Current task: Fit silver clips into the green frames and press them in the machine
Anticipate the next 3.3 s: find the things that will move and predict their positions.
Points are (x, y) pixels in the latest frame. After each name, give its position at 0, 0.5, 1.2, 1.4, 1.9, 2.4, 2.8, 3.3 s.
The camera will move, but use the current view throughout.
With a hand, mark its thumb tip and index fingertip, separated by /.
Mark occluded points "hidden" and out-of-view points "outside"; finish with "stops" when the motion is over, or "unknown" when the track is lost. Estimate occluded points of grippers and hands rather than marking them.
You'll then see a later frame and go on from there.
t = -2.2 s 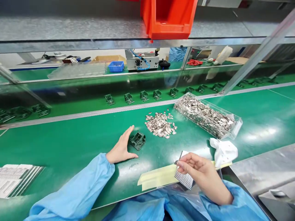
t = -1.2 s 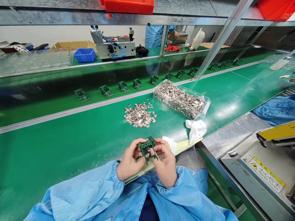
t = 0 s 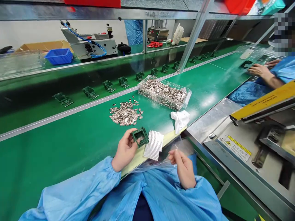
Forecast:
green plastic frame: (141, 137) (165, 129) (169, 132) (169, 130) (164, 135) (165, 135) (165, 134) (203, 159)
left hand: (143, 138)/(139, 130) (168, 132)/(164, 124) (173, 135)/(169, 127) (171, 133)/(168, 126) (163, 137)/(162, 129) (162, 138)/(162, 130) (162, 139)/(161, 130) (205, 161)/(211, 144)
right hand: (173, 150)/(167, 152) (160, 148)/(157, 153) (161, 154)/(160, 162) (160, 156)/(160, 163) (168, 138)/(167, 138) (166, 136)/(165, 136) (165, 135)/(166, 137) (212, 178)/(220, 152)

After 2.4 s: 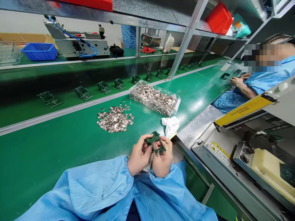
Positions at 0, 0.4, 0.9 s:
green plastic frame: (156, 142) (155, 142) (195, 169)
left hand: (152, 146)/(152, 137) (152, 147)/(151, 138) (193, 171)/(198, 152)
right hand: (156, 143)/(155, 144) (155, 142)/(156, 145) (199, 188)/(206, 160)

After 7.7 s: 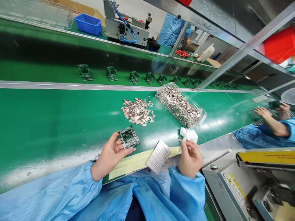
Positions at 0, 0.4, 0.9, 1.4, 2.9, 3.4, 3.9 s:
green plastic frame: (129, 137) (131, 138) (132, 139) (132, 139) (137, 150) (136, 156) (161, 145)
left hand: (135, 148)/(124, 138) (137, 149)/(125, 139) (137, 149)/(127, 137) (137, 148)/(128, 136) (136, 152)/(135, 143) (135, 154)/(135, 145) (163, 151)/(159, 139)
right hand: (183, 143)/(182, 144) (188, 138)/(189, 142) (189, 139)/(187, 139) (184, 138)/(189, 139) (140, 150)/(139, 152) (137, 154)/(140, 157) (171, 168)/(163, 167)

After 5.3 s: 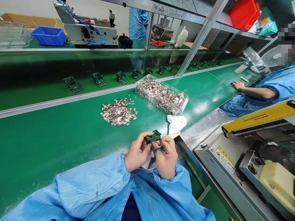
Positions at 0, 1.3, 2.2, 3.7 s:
green plastic frame: hidden outside outside (204, 162)
green plastic frame: (155, 142) (156, 145) (262, 215) outside
left hand: (152, 145)/(152, 135) (158, 149)/(156, 138) (251, 202)/(254, 178) (219, 176)/(219, 159)
right hand: (156, 143)/(154, 143) (164, 153)/(159, 147) outside outside

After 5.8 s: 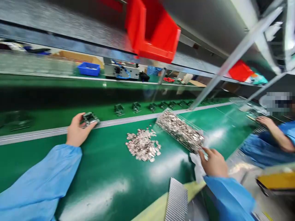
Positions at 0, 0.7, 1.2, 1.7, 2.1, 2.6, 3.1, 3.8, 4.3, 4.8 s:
green plastic frame: (90, 118) (96, 107) stops
green plastic frame: hidden (20, 114) (81, 133) (104, 153) (109, 153) (150, 173) (159, 183) (161, 190) (160, 192) (163, 201)
left hand: (97, 121)/(86, 113) (45, 110)/(13, 104) (81, 133)/(74, 126) (104, 167)/(101, 136) (114, 163)/(110, 147) (158, 188)/(147, 169) (163, 194)/(155, 170) (159, 194)/(157, 176) (159, 194)/(156, 179) (161, 202)/(160, 187)

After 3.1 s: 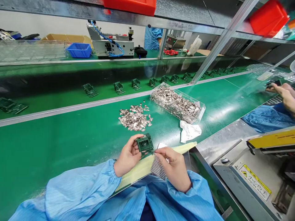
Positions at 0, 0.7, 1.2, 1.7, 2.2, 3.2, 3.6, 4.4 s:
green plastic frame: (145, 145) (146, 150) (145, 152) (148, 157) (169, 149) (173, 153) (175, 156) hidden
left hand: (148, 153)/(143, 136) (145, 153)/(145, 141) (145, 153)/(144, 143) (147, 158)/(147, 148) (171, 154)/(164, 144) (171, 156)/(169, 144) (170, 159)/(170, 147) outside
right hand: (157, 153)/(154, 155) (149, 150)/(156, 148) (149, 153)/(154, 150) (149, 159)/(158, 159) (172, 167)/(166, 170) (175, 157)/(174, 155) (173, 157)/(175, 160) unknown

